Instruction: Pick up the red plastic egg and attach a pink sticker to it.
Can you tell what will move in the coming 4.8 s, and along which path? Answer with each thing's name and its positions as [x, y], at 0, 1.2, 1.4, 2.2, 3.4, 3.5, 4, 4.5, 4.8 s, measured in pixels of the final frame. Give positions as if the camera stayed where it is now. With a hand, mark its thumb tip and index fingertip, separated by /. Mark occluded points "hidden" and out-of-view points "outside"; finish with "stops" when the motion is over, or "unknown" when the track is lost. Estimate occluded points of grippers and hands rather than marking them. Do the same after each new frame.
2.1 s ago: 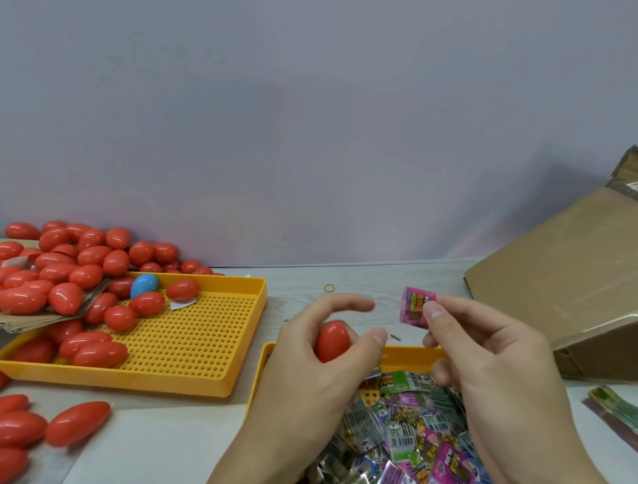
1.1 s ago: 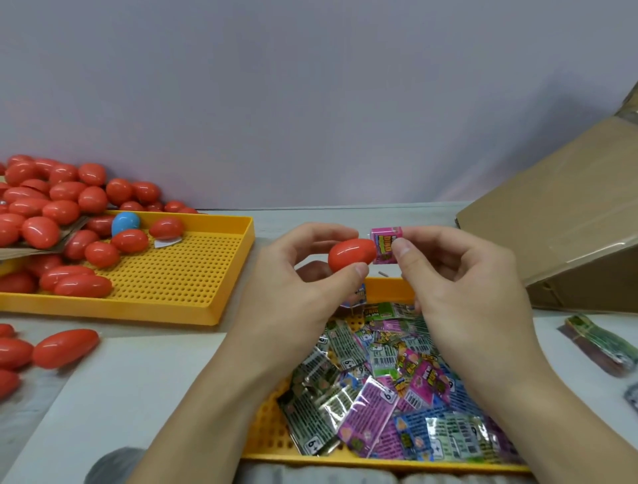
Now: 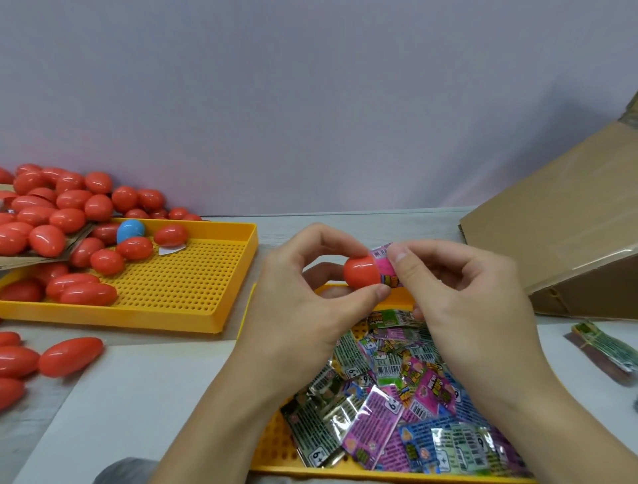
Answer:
pink sticker sleeve: [385, 265] [389, 265] [387, 264] [391, 264] [389, 255] [390, 255] [376, 259] [363, 260] [364, 261]
left hand: [394, 295]/[372, 260] [390, 293]/[367, 239] [389, 293]/[366, 238] [388, 296]/[366, 242] [393, 284]/[383, 251] [394, 281]/[383, 254] [393, 271]/[371, 256] [385, 261]/[395, 281] [384, 262]/[396, 278]
right hand: [392, 242]/[384, 254] [403, 248]/[381, 243] [398, 253]/[379, 246] [401, 259]/[370, 272] [350, 289]/[377, 248] [352, 287]/[376, 251] [356, 289]/[367, 250] [358, 299]/[354, 237] [356, 298]/[356, 237]

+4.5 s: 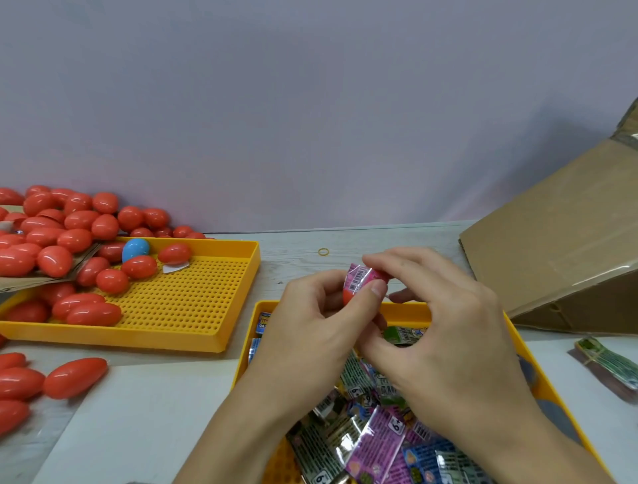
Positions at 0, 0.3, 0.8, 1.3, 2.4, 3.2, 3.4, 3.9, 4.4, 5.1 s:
red plastic egg: [364, 284] [364, 285] [366, 292] [362, 290] [365, 293] [366, 281] [377, 271] [360, 279] [362, 281] outside
pink sticker sleeve: [363, 280] [364, 281] [369, 287] [365, 285] [368, 295] [366, 283] [377, 269] [365, 287] [362, 285] outside
left hand: [385, 281]/[396, 301] [384, 283]/[397, 297] [362, 263]/[397, 287] [355, 255]/[395, 297] [366, 276]/[381, 285] [380, 288]/[366, 269] [368, 274]/[378, 269] [373, 272]/[358, 258] [332, 236]/[329, 247] [301, 244]/[322, 243]
right hand: [359, 318]/[354, 258] [357, 317]/[356, 257] [356, 317]/[349, 253] [348, 318]/[350, 248] [347, 320]/[354, 268] [356, 304]/[353, 259] [368, 282]/[355, 261] [344, 309]/[358, 266] [355, 286]/[355, 269] outside/[612, 140]

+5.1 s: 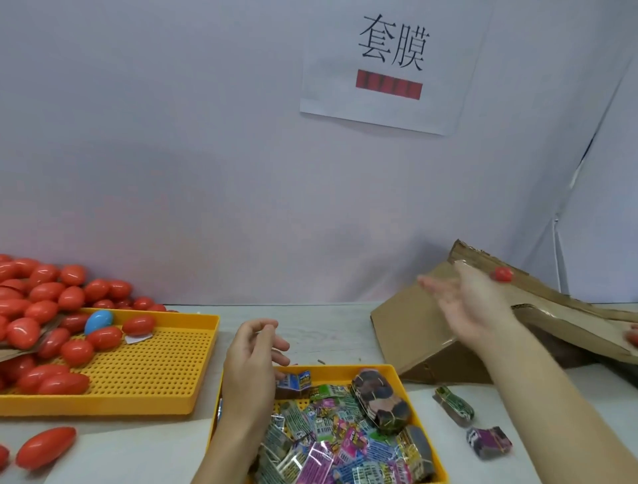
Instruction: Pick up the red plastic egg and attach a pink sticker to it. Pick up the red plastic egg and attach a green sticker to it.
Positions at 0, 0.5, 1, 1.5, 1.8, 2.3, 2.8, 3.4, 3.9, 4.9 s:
red plastic egg: [139, 325] [139, 325] [143, 325] [194, 326] [225, 327] [306, 342] [329, 356] [331, 356] [331, 356] [329, 348]
left hand: [266, 323]/[281, 322] [265, 332]/[282, 335] [149, 325]/[138, 328] [157, 315]/[136, 311] [239, 323]/[230, 324] [320, 354]/[316, 331] [343, 367]/[340, 339] [348, 367]/[341, 349] [347, 369]/[341, 350] [343, 358]/[346, 338]
right hand: [448, 267]/[442, 267] [345, 364]/[325, 366] [344, 382]/[331, 391] [342, 380]/[333, 388] [342, 377]/[330, 385] [333, 367]/[331, 343] [340, 374]/[327, 354] [342, 361]/[326, 340] [347, 368]/[335, 342] [341, 365]/[337, 349]

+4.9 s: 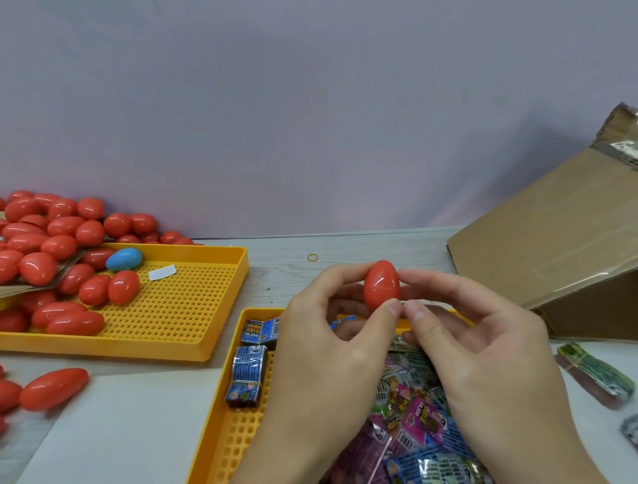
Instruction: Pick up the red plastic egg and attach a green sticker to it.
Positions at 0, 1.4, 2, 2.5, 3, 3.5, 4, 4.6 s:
red plastic egg: [382, 286] [288, 267] [289, 269] [325, 301] [323, 304] [338, 310] [349, 320] [335, 314]
green sticker sleeve: hidden [372, 345] [352, 358] [393, 304] [366, 289] [369, 292] [389, 296] [395, 308]
left hand: [403, 302]/[408, 271] [300, 259]/[286, 255] [306, 257]/[283, 248] [386, 289]/[379, 284] [381, 280]/[353, 320] [402, 284]/[379, 323] [422, 296]/[381, 339] [391, 296]/[397, 311]
right hand: [400, 311]/[391, 287] [386, 334]/[368, 336] [349, 351]/[344, 367] [415, 289]/[405, 303] [414, 296]/[378, 318] [414, 304]/[375, 297] [402, 295]/[386, 286] [418, 307]/[384, 299]

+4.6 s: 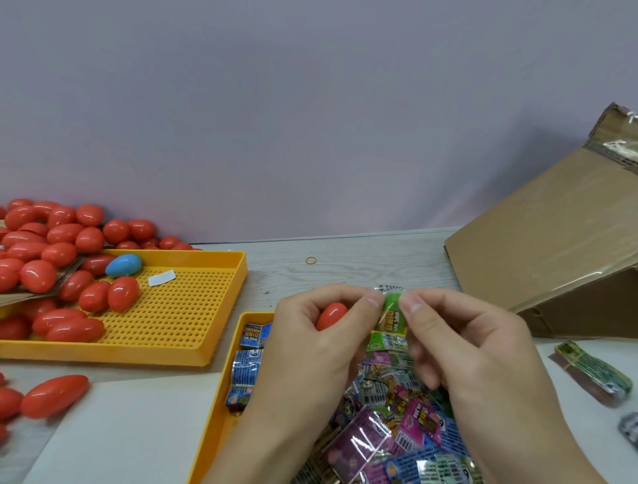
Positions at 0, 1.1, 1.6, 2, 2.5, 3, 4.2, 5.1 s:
red plastic egg: [332, 317] [327, 314] [336, 313] [363, 303] [389, 315] [383, 307] [390, 320] [384, 309]
green sticker sleeve: [391, 310] [393, 309] [392, 312] [423, 297] [424, 301] [407, 304] [408, 319] [399, 298]
left hand: [387, 299]/[394, 314] [392, 298]/[387, 311] [386, 289]/[388, 300] [386, 313]/[386, 284] [418, 338]/[407, 298] [411, 320]/[389, 286] [425, 345]/[408, 291] [413, 324]/[398, 302]
right hand: [413, 309]/[380, 302] [413, 298]/[393, 297] [408, 301]/[392, 290] [438, 276]/[433, 287] [436, 278]/[432, 292] [412, 290]/[415, 303] [407, 296]/[405, 316] [365, 328]/[391, 294]

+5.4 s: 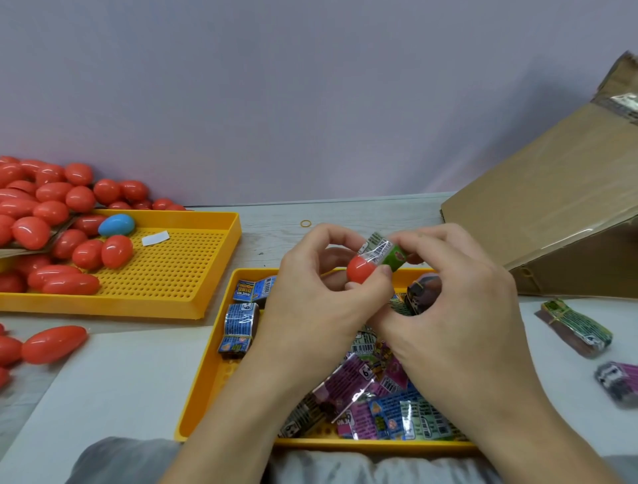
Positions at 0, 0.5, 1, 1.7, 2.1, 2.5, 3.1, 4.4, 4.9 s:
green sticker sleeve: [383, 253] [371, 254] [366, 255] [375, 254] [365, 263] [362, 259] [377, 272] [375, 257] [380, 259]
left hand: [394, 274]/[383, 257] [398, 254]/[390, 237] [387, 251]/[400, 276] [407, 257]/[396, 289] [396, 258]/[388, 305] [398, 245]/[389, 281] [389, 242]/[407, 280] [365, 237]/[395, 260] [370, 245]/[401, 263]
right hand: [352, 289]/[371, 242] [352, 290]/[359, 247] [354, 283]/[364, 245] [360, 293]/[365, 232] [357, 293]/[373, 229] [353, 290]/[368, 244] [351, 291]/[353, 254] [352, 286]/[370, 219] [355, 289]/[365, 237]

